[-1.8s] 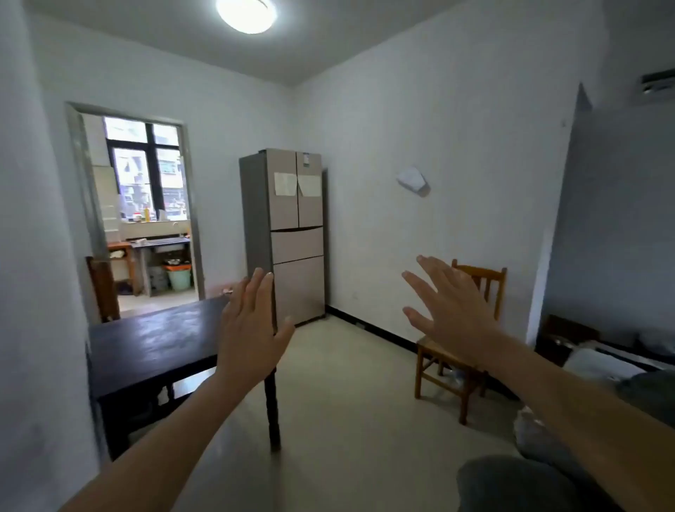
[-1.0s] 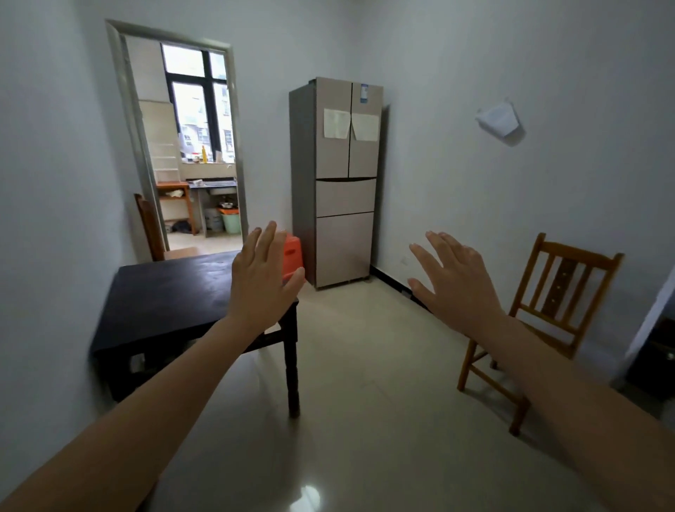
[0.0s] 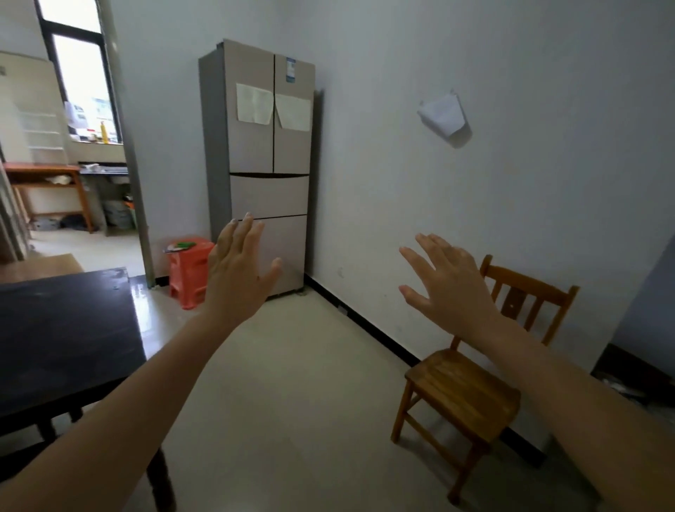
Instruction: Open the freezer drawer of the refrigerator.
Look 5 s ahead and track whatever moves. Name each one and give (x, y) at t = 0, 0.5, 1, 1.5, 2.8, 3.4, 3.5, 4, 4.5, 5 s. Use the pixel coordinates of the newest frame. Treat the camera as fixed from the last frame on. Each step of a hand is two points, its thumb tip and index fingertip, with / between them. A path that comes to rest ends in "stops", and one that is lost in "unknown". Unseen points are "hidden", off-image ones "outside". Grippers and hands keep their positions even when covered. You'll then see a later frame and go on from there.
left hand: (281, 258)/(259, 224) (269, 235)/(242, 217) (258, 203)/(243, 198) (274, 201)/(264, 197) (243, 196)/(234, 195) (245, 187)/(237, 188) (243, 190)/(236, 189) (236, 187)/(231, 185) stops
right hand: (403, 285)/(408, 255) (363, 254)/(363, 238) (330, 228)/(328, 206) (326, 218)/(324, 202) (286, 210)/(284, 200) (277, 190)/(275, 182) (275, 191)/(274, 183) (259, 182)/(259, 175) (251, 184)/(251, 178) (250, 185)/(250, 175)

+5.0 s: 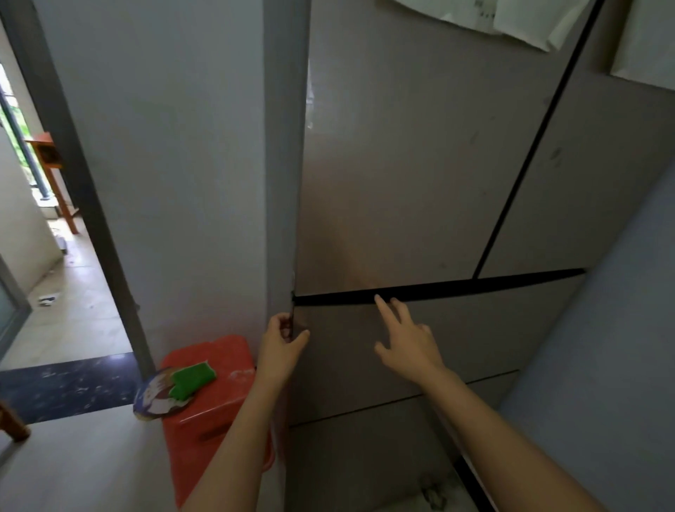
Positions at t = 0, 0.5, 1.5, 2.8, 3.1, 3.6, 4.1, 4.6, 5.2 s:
beige freezer compartment door: (435, 346) (446, 356) outside (666, 433) (560, 374) stops
left hand: (307, 331)/(297, 319) (329, 376)/(308, 359) outside (599, 463)/(577, 432) (564, 458)/(548, 422) outside/(513, 476) outside/(464, 499) (408, 378)/(398, 372) (363, 315)/(371, 336)
right hand: (373, 336)/(378, 287) (393, 367)/(387, 318) outside outside outside outside outside/(619, 465) (493, 374)/(494, 345) (466, 302)/(453, 320)

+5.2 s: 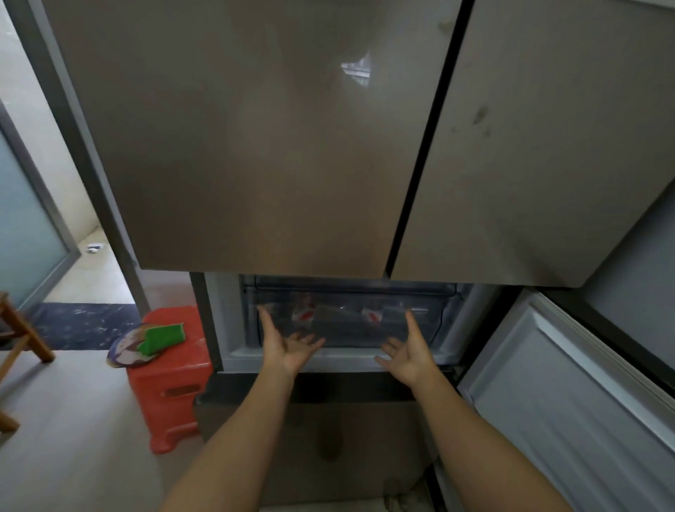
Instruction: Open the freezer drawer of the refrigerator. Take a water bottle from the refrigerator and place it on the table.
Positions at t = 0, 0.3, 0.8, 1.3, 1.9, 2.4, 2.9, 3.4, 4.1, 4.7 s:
clear plastic freezer drawer: (348, 320) (347, 319) (347, 321) (351, 329) (361, 378) (373, 427) (371, 422) (365, 415) stops
red-label water bottle: hidden hidden hidden hidden (394, 369) (394, 369) (394, 369) (394, 369) (404, 390) (457, 391)
left hand: (265, 304)/(291, 328) (251, 303)/(288, 292) (249, 312)/(290, 293) (248, 329)/(283, 315) (228, 419)/(271, 396) (231, 488)/(271, 457) (248, 469)/(274, 453) (305, 452)/(300, 431) (290, 414)/(284, 393) (313, 401)/(304, 375)
right hand: (400, 309)/(394, 326) (411, 290)/(397, 293) (420, 291)/(401, 301) (425, 309)/(405, 312) (450, 400)/(431, 399) (464, 477)/(464, 476) (463, 476)/(456, 483) (448, 447)/(435, 446) (387, 407)/(374, 353) (445, 402)/(471, 358)

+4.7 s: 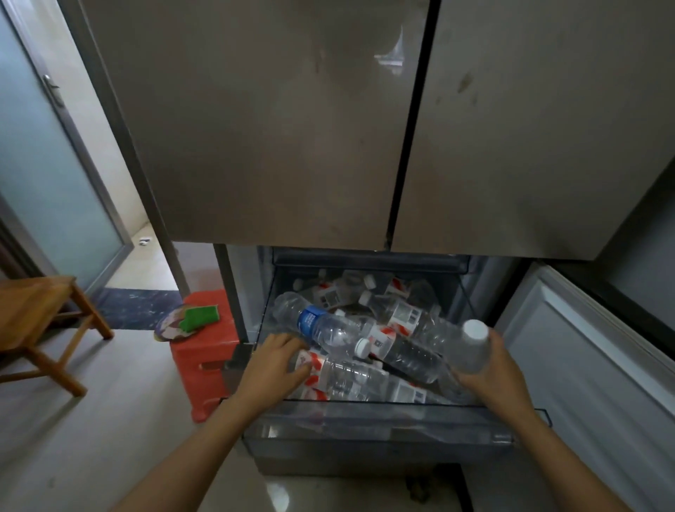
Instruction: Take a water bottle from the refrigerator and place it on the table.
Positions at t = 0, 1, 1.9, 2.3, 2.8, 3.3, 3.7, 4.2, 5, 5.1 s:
red-label water bottle: (465, 364) (464, 365) (453, 341) (308, 316) (58, 500) outside outside hidden hidden hidden
blue-label water bottle: (319, 325) (313, 316) (300, 326) (121, 373) outside outside hidden hidden hidden hidden
left hand: (318, 360)/(313, 339) (330, 343)/(367, 325) (306, 311)/(270, 260) (108, 348)/(36, 299) outside unknown
right hand: (446, 368)/(475, 328) (453, 370)/(487, 337) (443, 350)/(471, 296) (295, 333)/(304, 248) outside outside outside unknown

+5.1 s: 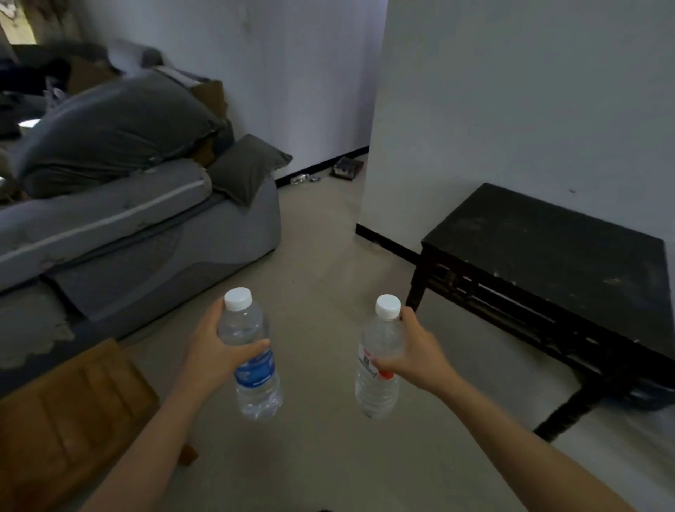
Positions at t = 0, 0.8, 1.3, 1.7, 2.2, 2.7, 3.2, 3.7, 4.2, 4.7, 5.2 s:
red-label water bottle: (380, 358) (335, 234) (363, 206) (392, 187) (411, 187) (449, 183) (491, 205) (527, 208) (545, 210) (557, 205) (553, 203)
blue-label water bottle: (251, 355) (257, 212) (293, 155) (342, 139) (364, 144) (405, 129) (454, 146) (500, 148) (523, 159) (529, 161) (529, 162)
left hand: (268, 343)/(243, 299) (267, 211)/(251, 187) (301, 157)/(296, 146) (347, 139)/(344, 129) (372, 144)/(366, 139) (412, 134)/(413, 126) (460, 149)/(467, 144) (508, 152)/(508, 148) (528, 166)/(534, 158) (534, 169)/(537, 160) (533, 170)/(535, 161)
right hand: (370, 353)/(385, 312) (321, 215)/(331, 197) (347, 180)/(362, 166) (381, 162)/(394, 152) (403, 160)/(415, 154) (439, 154)/(454, 148) (482, 171)/(501, 167) (518, 173)/(539, 170) (537, 174)/(561, 172) (549, 171)/(570, 170) (547, 172)/(567, 172)

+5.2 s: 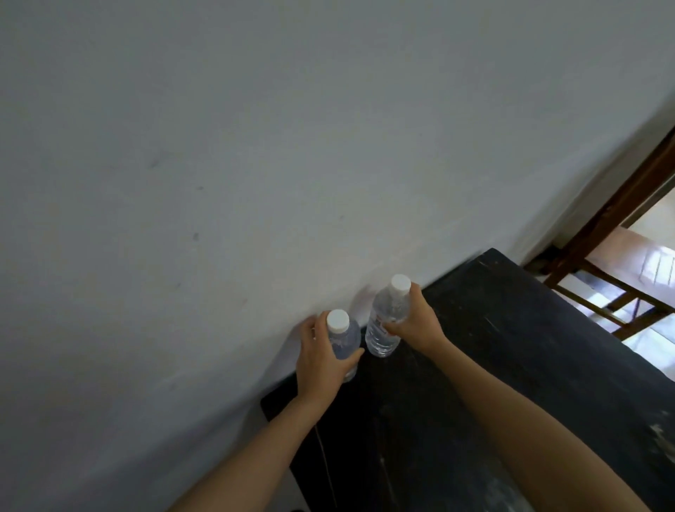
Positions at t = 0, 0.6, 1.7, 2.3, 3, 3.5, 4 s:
blue-label water bottle: (343, 344) (349, 345) (312, 378) hidden hidden hidden hidden
left hand: (363, 350)/(330, 314) (365, 348)/(332, 304) (331, 468)/(340, 420) unknown
right hand: (377, 320)/(398, 286) (410, 350)/(446, 312) outside unknown

